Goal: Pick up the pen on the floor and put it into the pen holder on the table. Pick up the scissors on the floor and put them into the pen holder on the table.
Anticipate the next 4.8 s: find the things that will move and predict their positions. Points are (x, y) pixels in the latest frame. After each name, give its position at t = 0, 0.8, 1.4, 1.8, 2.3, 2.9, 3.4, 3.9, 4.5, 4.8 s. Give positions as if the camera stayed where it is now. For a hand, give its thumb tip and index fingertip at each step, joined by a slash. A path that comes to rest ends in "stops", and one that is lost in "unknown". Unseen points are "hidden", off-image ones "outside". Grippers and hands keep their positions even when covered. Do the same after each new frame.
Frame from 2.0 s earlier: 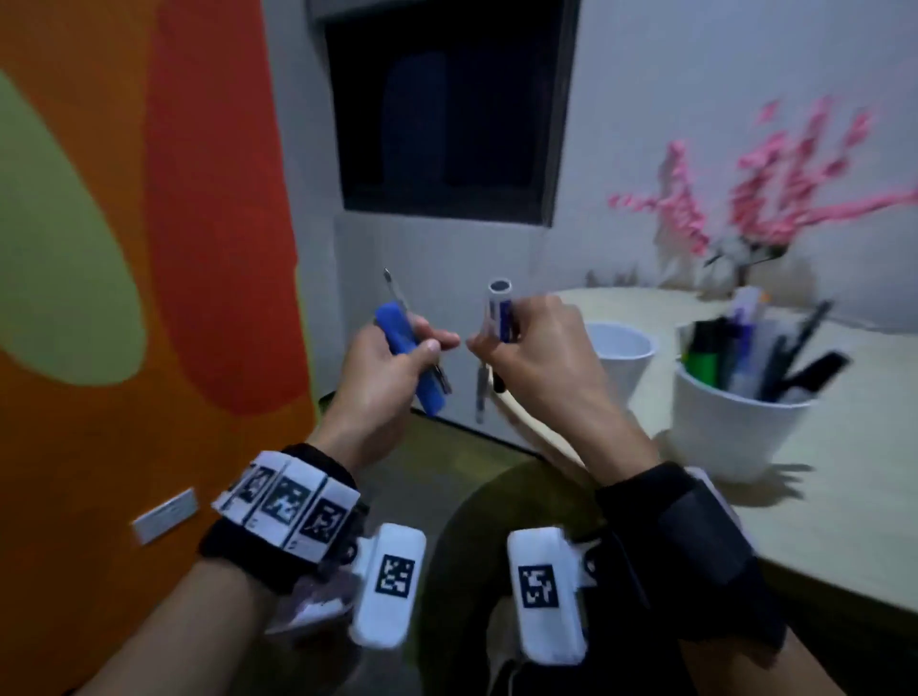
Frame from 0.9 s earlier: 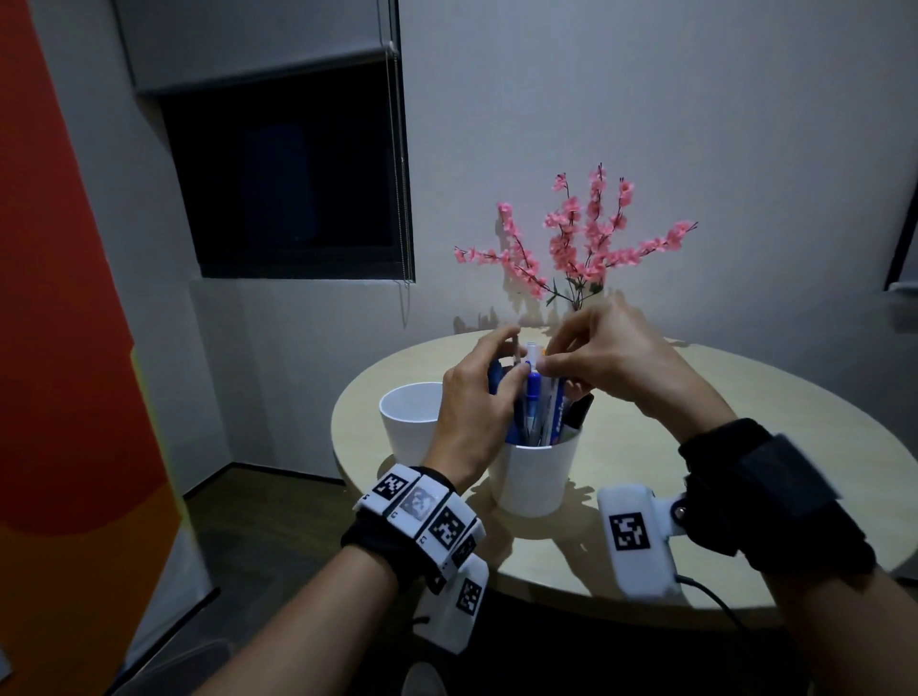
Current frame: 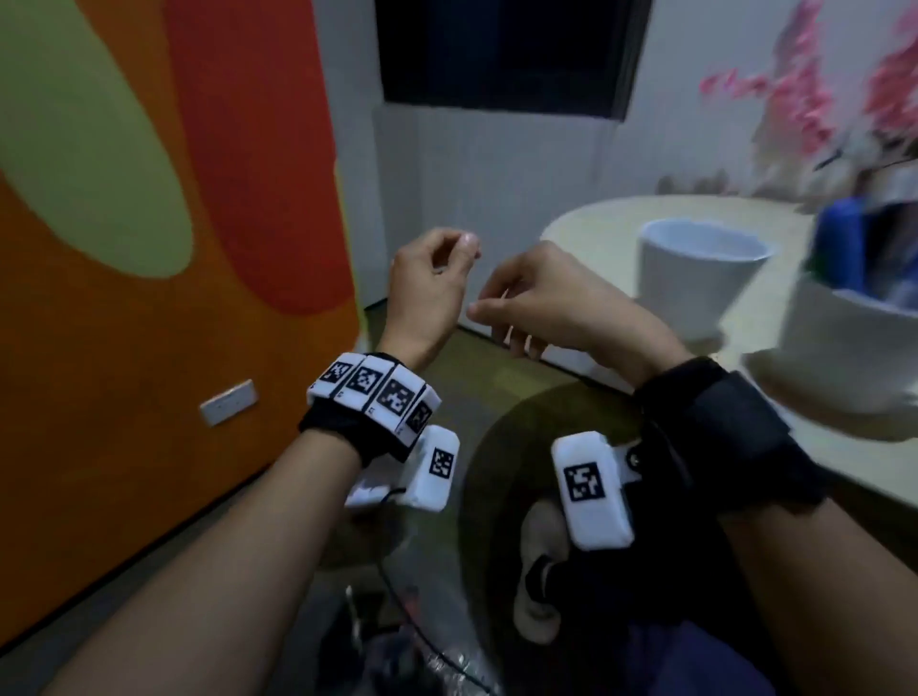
thin white pen: hidden (349, 619) (351, 597) (360, 598) (374, 586) (419, 416) (873, 100) outside (899, 252) hidden
red-handled scissors: hidden (396, 603) (398, 602) (417, 585) (413, 593) (473, 392) outside outside outside outside
left hand: (468, 238)/(478, 250) (337, 627)/(334, 638) (355, 596)/(347, 612) (366, 601)/(363, 617) (377, 587)/(374, 598) (419, 393)/(417, 366) (865, 36)/(846, 2) outside (897, 209)/(886, 180) (636, 143)/(635, 146)
right hand: (474, 307)/(487, 322) (404, 611)/(418, 623) (398, 618)/(408, 614) (414, 592)/(416, 601) (412, 604)/(418, 609) (464, 404)/(478, 402) outside outside outside (690, 122)/(697, 137)

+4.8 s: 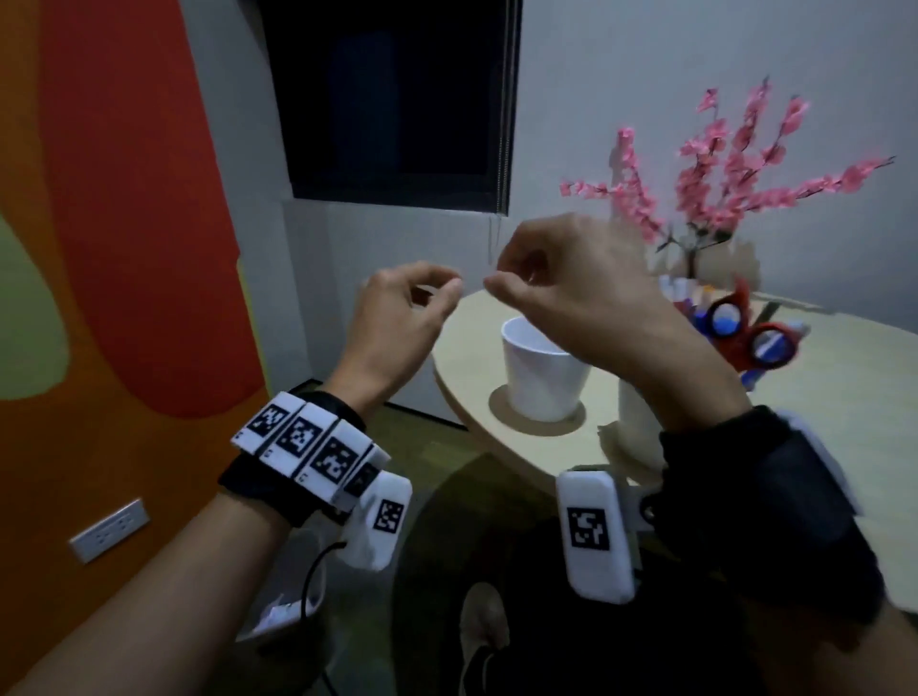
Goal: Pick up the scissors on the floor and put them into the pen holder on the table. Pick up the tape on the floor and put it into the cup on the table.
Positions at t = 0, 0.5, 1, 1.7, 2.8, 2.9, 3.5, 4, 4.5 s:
pink tape roll: outside outside outside outside outside outside outside (347, 551) (426, 303)
green tape roll: outside outside outside outside hidden hidden hidden (393, 586) (457, 372)
left hand: (463, 277)/(467, 275) (234, 660)/(245, 667) outside outside outside outside outside (354, 543)/(349, 547) (444, 295)/(432, 289)
right hand: (487, 271)/(498, 279) outside outside outside outside outside outside (382, 582)/(391, 572) (457, 369)/(460, 349)

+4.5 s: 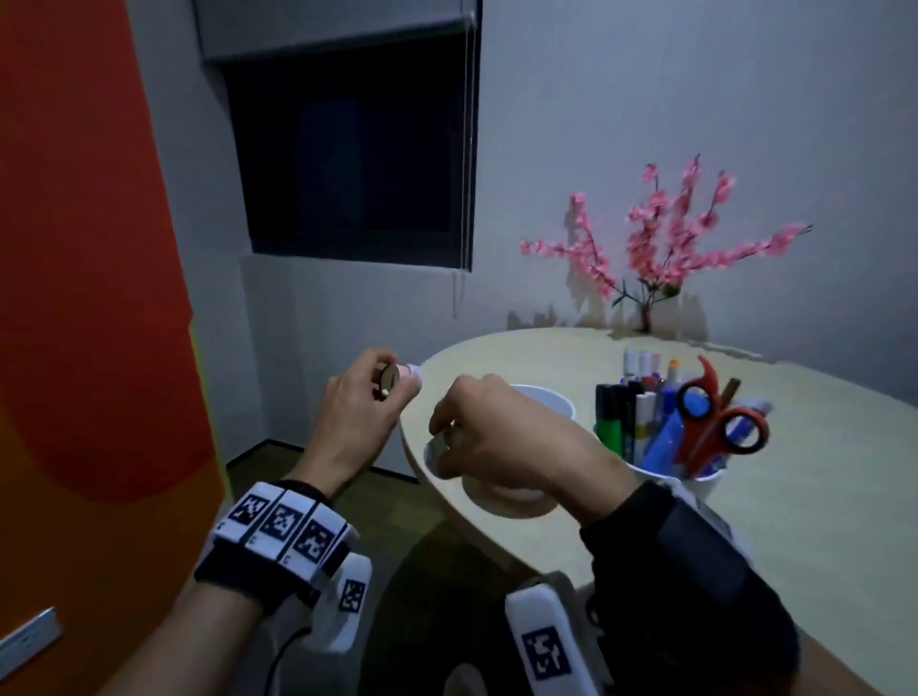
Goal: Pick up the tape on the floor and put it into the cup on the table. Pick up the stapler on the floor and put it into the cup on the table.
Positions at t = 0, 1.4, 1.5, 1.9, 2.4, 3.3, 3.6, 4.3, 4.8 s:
left hand: (420, 371)/(406, 364) (294, 618)/(301, 612) (289, 690)/(294, 687) outside outside outside outside outside outside
right hand: (437, 455)/(438, 430) (318, 649)/(327, 655) outside outside outside outside outside outside outside

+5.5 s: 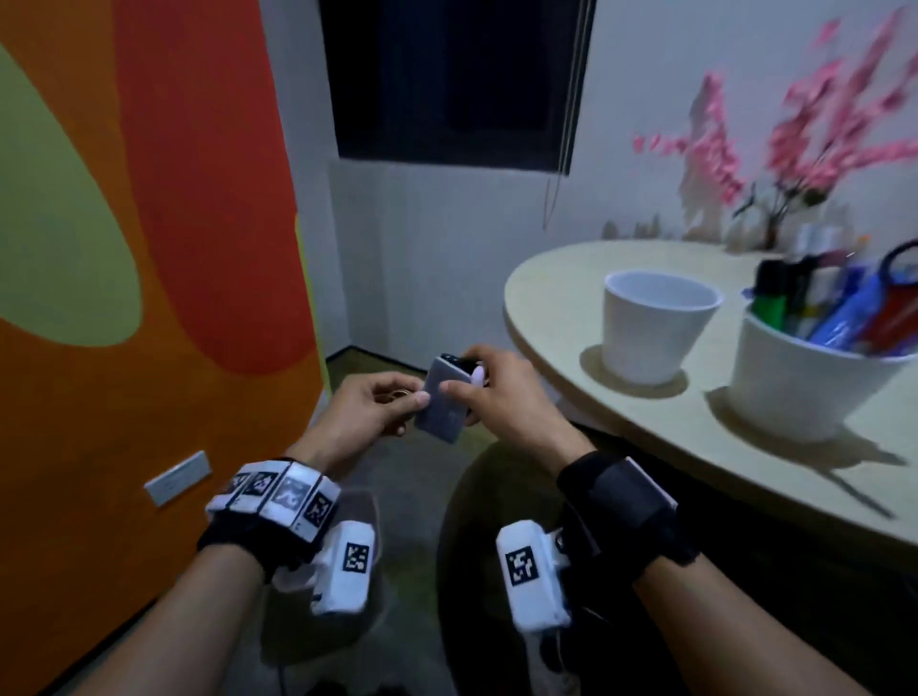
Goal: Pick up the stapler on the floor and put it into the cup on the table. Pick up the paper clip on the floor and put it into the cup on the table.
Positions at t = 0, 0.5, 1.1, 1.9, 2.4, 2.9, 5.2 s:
teal tape roll: (402, 395) (572, 200) (662, 263) hidden hidden hidden hidden
pale lilac tape roll: (478, 376) (704, 154) hidden hidden hidden hidden hidden
grey and black stapler: (446, 397) (660, 197) (689, 270) (683, 286) (675, 281) stops
left hand: (428, 399)/(429, 396) (570, 218)/(564, 189) (653, 254)/(664, 246) (633, 265)/(647, 243) (582, 269)/(581, 249) (387, 427)/(402, 423) outside
right hand: (443, 385)/(457, 377) (652, 177)/(675, 165) (673, 264)/(699, 242) (665, 272)/(653, 254) (618, 264)/(607, 248) (432, 441)/(435, 452) outside

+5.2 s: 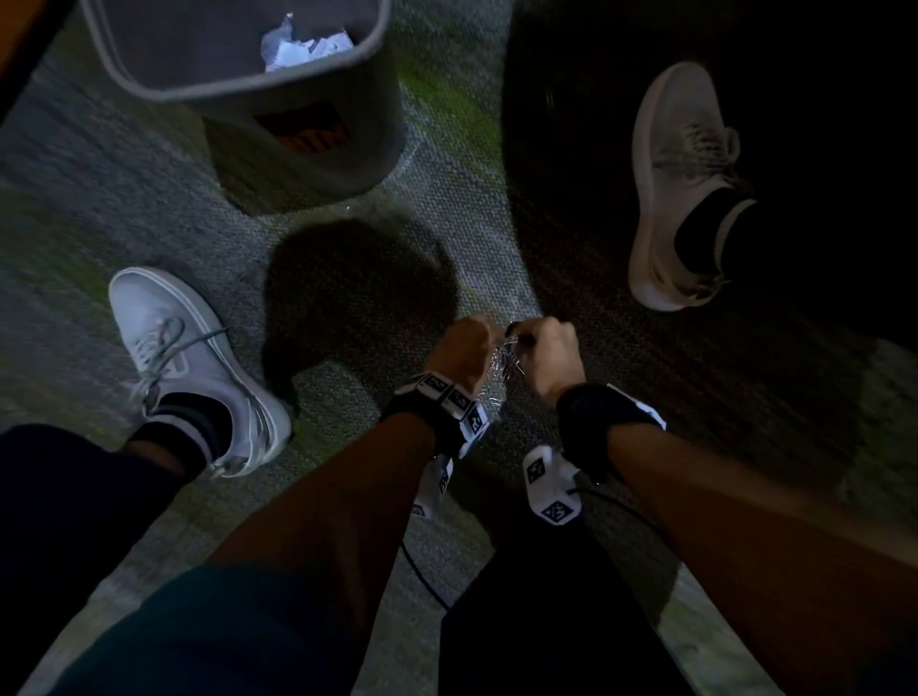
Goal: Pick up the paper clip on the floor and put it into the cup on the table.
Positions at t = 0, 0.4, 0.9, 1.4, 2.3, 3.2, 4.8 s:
bunch of silver paper clips: (511, 344) (502, 314) (549, 262) hidden hidden hidden hidden
left hand: (490, 340)/(496, 345) (462, 323)/(473, 325) (473, 245)/(501, 243) unknown
right hand: (527, 350)/(510, 339) (509, 318)/(505, 307) (572, 258)/(575, 260) unknown

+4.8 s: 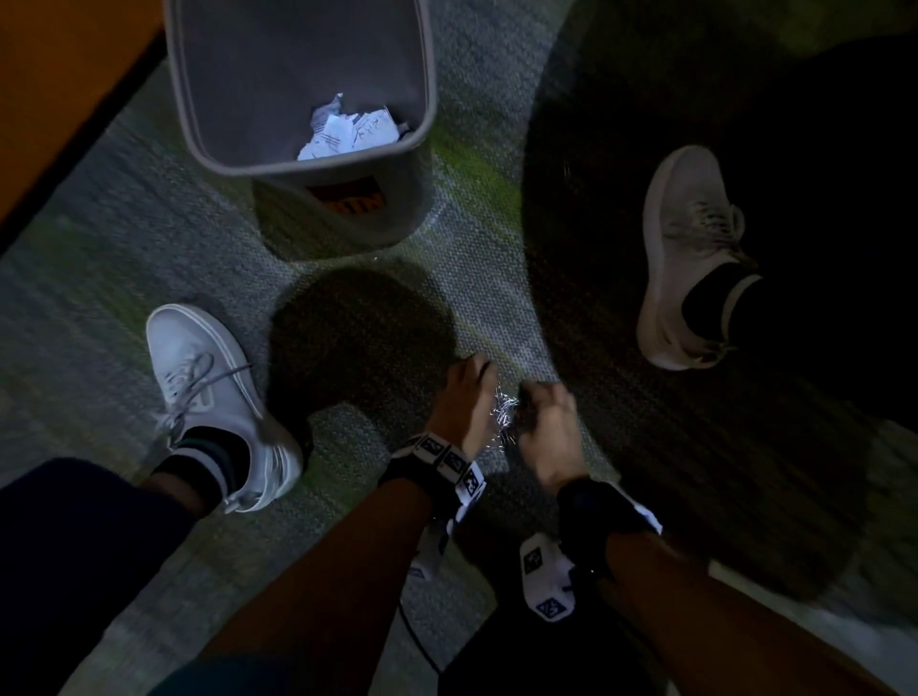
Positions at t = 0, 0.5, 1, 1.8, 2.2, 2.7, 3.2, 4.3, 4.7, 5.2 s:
bunch of silver paper clips: (511, 410) (502, 432) (512, 409) hidden hidden hidden hidden hidden hidden hidden
left hand: (491, 425)/(494, 370) (493, 409)/(501, 398) (481, 407)/(483, 405) unknown
right hand: (531, 434)/(528, 385) (508, 452)/(506, 416) (526, 416)/(512, 415) unknown

